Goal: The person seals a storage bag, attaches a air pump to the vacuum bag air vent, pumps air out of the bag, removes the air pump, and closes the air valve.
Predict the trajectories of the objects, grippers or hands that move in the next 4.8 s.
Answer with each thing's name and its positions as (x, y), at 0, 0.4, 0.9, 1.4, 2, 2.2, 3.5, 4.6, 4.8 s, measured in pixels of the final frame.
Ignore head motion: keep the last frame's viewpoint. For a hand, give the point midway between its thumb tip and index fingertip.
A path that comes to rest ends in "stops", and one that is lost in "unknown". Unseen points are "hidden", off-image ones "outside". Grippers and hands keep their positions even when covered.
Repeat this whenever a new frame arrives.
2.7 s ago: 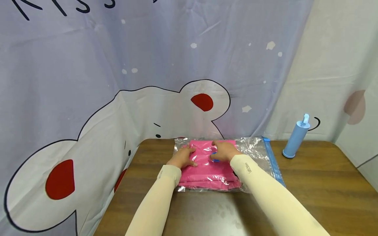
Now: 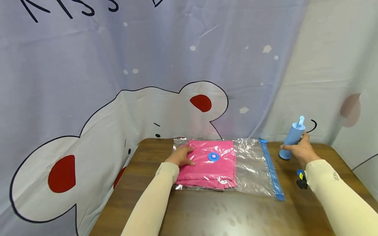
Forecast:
light blue hand air pump: (293, 139) (293, 138) (244, 130) (219, 140) (221, 141) (220, 142) (219, 142) (215, 143) (216, 143)
right hand: (289, 137) (286, 140) (237, 135) (214, 143) (214, 143) (214, 141) (214, 141) (211, 144) (212, 143)

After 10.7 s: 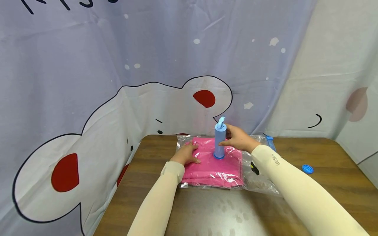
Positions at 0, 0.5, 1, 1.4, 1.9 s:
left hand: (197, 152) (197, 152) (204, 147) (222, 138) unknown
right hand: (216, 136) (216, 137) (217, 136) (217, 128) unknown

